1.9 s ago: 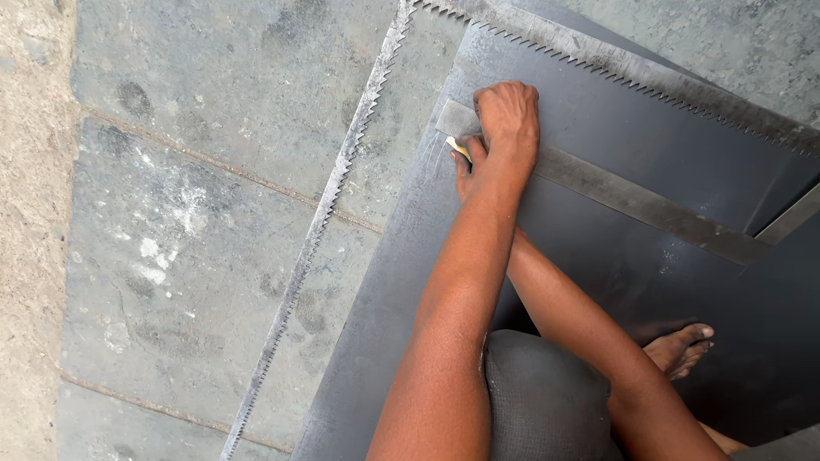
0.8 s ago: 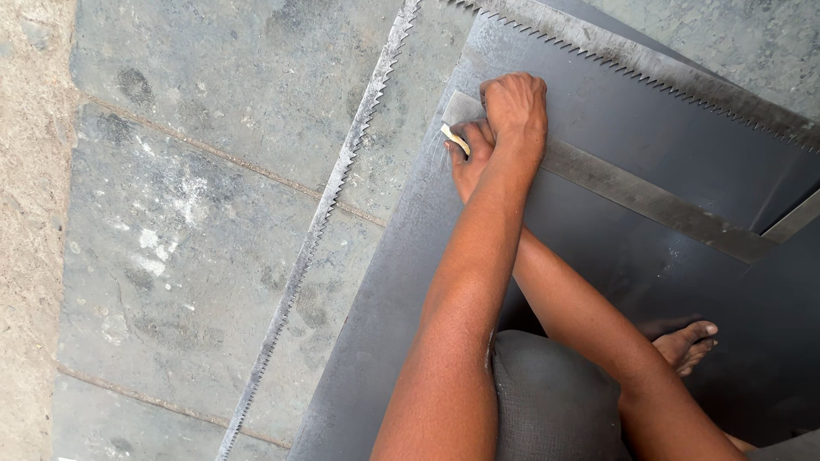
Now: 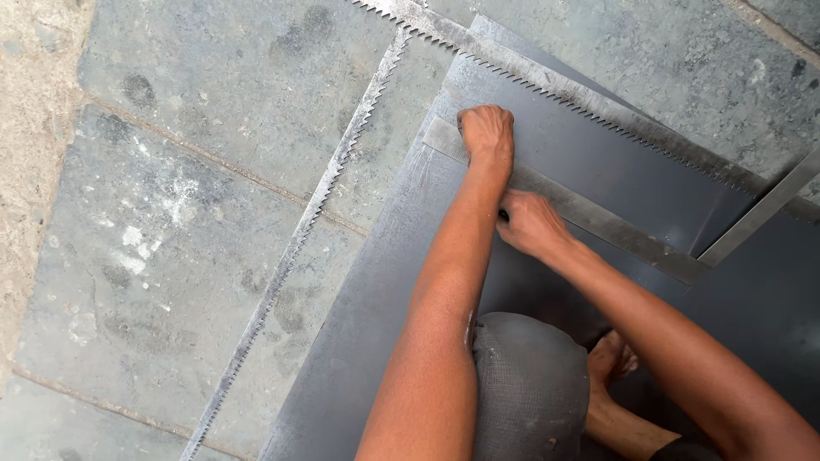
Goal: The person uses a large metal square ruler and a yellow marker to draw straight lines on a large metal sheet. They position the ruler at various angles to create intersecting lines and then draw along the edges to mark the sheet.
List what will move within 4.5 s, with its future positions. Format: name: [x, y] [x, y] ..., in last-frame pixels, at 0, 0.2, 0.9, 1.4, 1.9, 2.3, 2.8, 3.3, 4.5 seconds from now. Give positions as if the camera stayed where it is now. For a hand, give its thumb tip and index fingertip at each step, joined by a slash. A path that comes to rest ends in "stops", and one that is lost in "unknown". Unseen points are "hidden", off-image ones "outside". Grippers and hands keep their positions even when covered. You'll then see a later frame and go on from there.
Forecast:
L-shaped metal square ruler: [592, 218] [596, 216] [401, 268] [457, 213] [482, 208] [479, 198] [478, 201] [479, 189] [462, 235]
small yellow marker: hidden hidden hidden [588, 116] hidden hidden hidden [536, 190] [403, 370]
long toothed saw blade: [666, 141] [666, 141] [711, 136] [605, 421] stops
left hand: [493, 131]/[493, 132] [493, 126]/[494, 128] [308, 382]/[279, 363] [408, 349]/[378, 347] [433, 329]/[406, 321] [426, 322]/[394, 313] [427, 318]/[395, 310] [426, 314]/[398, 306] [411, 291]/[407, 291]
right hand: [488, 226]/[494, 218] [491, 234]/[489, 226] [622, 131]/[647, 85] [578, 111]/[579, 79] [553, 149]/[548, 112] [549, 146]/[545, 110] [555, 145]/[548, 108] [541, 192]/[528, 187] [411, 366]/[408, 364]

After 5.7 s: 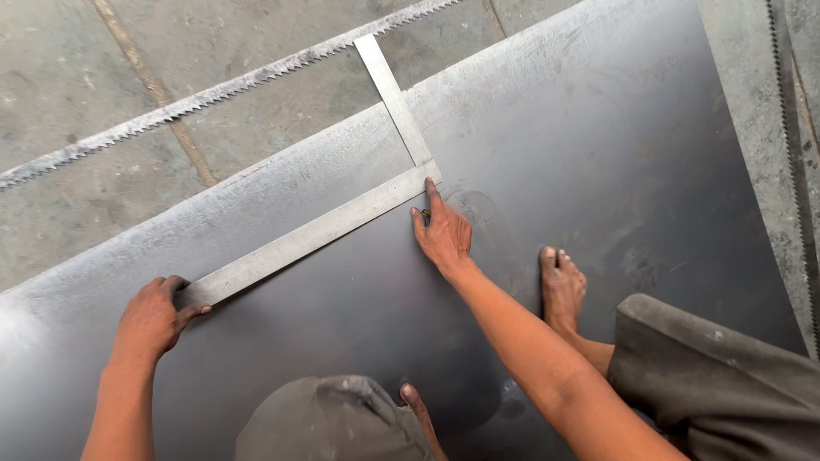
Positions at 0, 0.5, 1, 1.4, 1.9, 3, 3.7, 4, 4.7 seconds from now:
L-shaped metal square ruler: [327, 228] [334, 226] [327, 229] [332, 225] [323, 231] [312, 238] [333, 226] [324, 230] [33, 392]
small yellow marker: hidden [429, 214] [428, 213] [432, 203] hidden [188, 341] hidden hidden hidden
left hand: [209, 309]/[181, 288] [218, 309]/[189, 285] [219, 304]/[197, 276] [230, 298]/[210, 270] [214, 266]/[219, 263] [224, 264]/[222, 256] [228, 299]/[212, 279] [225, 295]/[214, 281] outside
right hand: [415, 213]/[432, 181] [417, 211]/[433, 178] [416, 211]/[432, 179] [420, 209]/[437, 177] [250, 329]/[231, 320] [197, 347]/[201, 336] [245, 331]/[244, 320] [256, 336]/[254, 326] [136, 368]/[148, 361]

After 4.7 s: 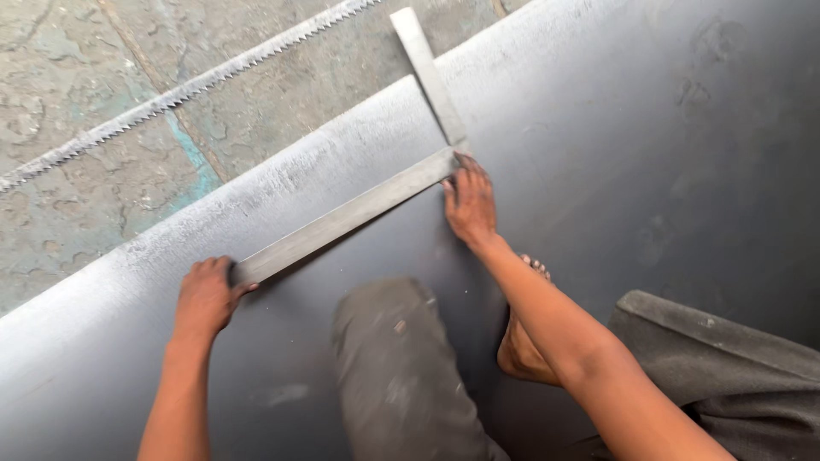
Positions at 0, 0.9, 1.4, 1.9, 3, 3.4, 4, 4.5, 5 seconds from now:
L-shaped metal square ruler: [359, 211] [359, 209] [346, 214] [355, 207] [336, 219] [349, 213] [339, 219] [323, 236] [326, 219]
small yellow marker: hidden hidden hidden [336, 259] [217, 310] hidden hidden hidden hidden
left hand: [260, 285]/[233, 264] [250, 291]/[220, 269] [252, 290]/[229, 270] [263, 276]/[242, 260] [256, 258]/[250, 253] [251, 257]/[246, 251] [253, 292]/[227, 277] [224, 317]/[200, 296] [211, 263]/[213, 261]
right hand: [449, 185]/[453, 180] [433, 186]/[432, 188] [430, 187]/[432, 182] [339, 263]/[340, 259] [225, 313]/[228, 307] [301, 335]/[305, 329] [417, 184]/[432, 158] [395, 205]/[410, 178] [290, 285]/[284, 282]

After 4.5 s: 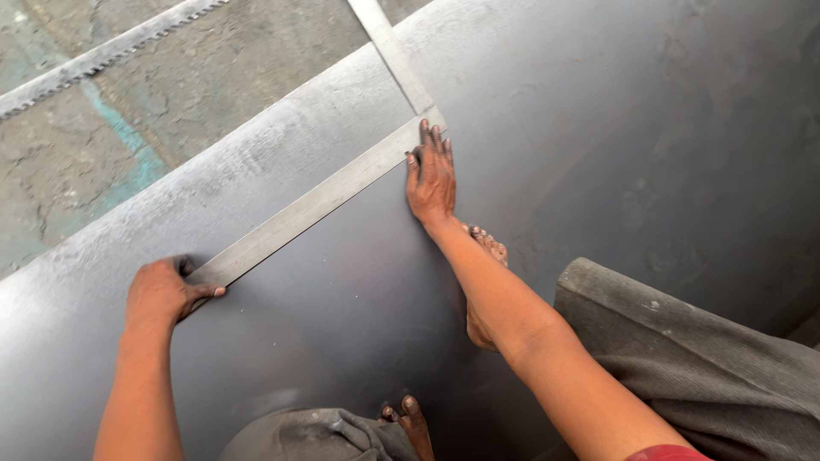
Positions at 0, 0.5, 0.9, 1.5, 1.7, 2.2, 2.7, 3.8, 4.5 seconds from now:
L-shaped metal square ruler: [336, 191] [340, 171] [318, 183] [316, 181] [321, 186] [315, 183] [314, 186] [118, 324] [106, 341]
small yellow marker: hidden hidden [189, 303] [218, 333] [228, 343] [185, 298] [200, 313] hidden hidden
left hand: [228, 290]/[195, 270] [207, 231]/[208, 230] [220, 228]/[214, 226] [223, 229]/[217, 226] [224, 229]/[217, 224] [225, 232]/[215, 228] [223, 232]/[215, 226] [53, 362]/[10, 379] [34, 383]/[23, 395]
right hand: [415, 152]/[430, 120] [307, 246]/[300, 243] [194, 306]/[188, 295] [210, 321]/[208, 312] [227, 339]/[225, 329] [189, 305]/[185, 295] [202, 327]/[201, 315] [229, 220]/[232, 212] [207, 226]/[206, 218]

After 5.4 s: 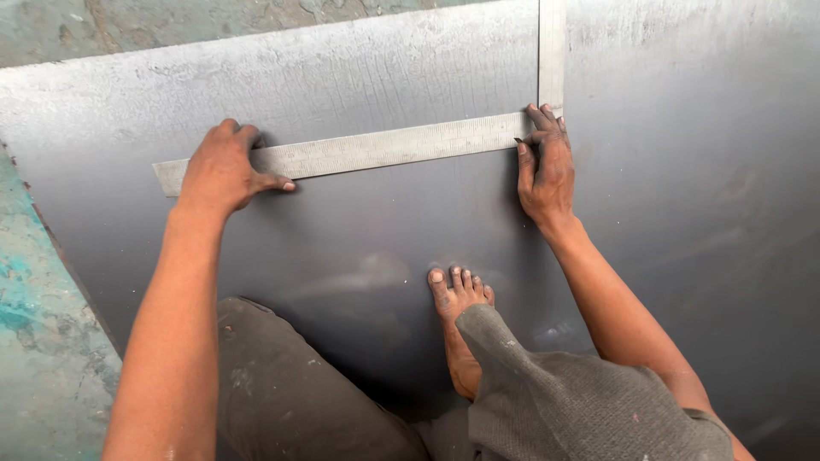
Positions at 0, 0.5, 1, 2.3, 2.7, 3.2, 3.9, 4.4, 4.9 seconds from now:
small yellow marker: [521, 141] [508, 190] [459, 166] [466, 177] [452, 165] [467, 187] [450, 169] stops
right hand: [526, 148]/[529, 137] [502, 194]/[504, 181] [456, 174]/[458, 162] [462, 187]/[462, 173] [458, 171]/[459, 165] [465, 198]/[465, 187] [448, 176]/[449, 166] [461, 220]/[464, 217] [449, 177]/[451, 167]

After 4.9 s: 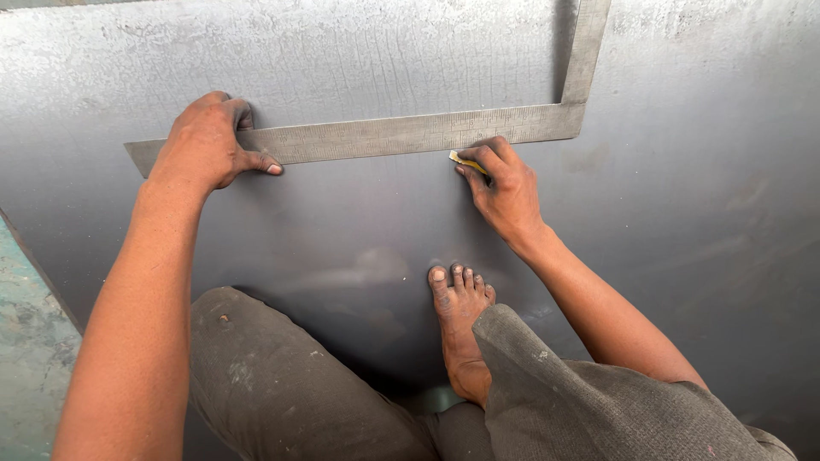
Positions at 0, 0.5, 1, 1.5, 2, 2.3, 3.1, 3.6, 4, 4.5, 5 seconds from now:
small yellow marker: [466, 163] [455, 157] [457, 222] [684, 254] hidden hidden [457, 177] [453, 163] [442, 157] stops
right hand: [460, 167]/[463, 156] [460, 164]/[461, 159] [459, 224]/[458, 214] [574, 168]/[583, 156] [459, 271]/[455, 266] [458, 281]/[450, 273] [465, 184]/[465, 177] [447, 171]/[448, 157] [447, 163]/[452, 160] [453, 234]/[449, 228] [450, 165]/[451, 159]

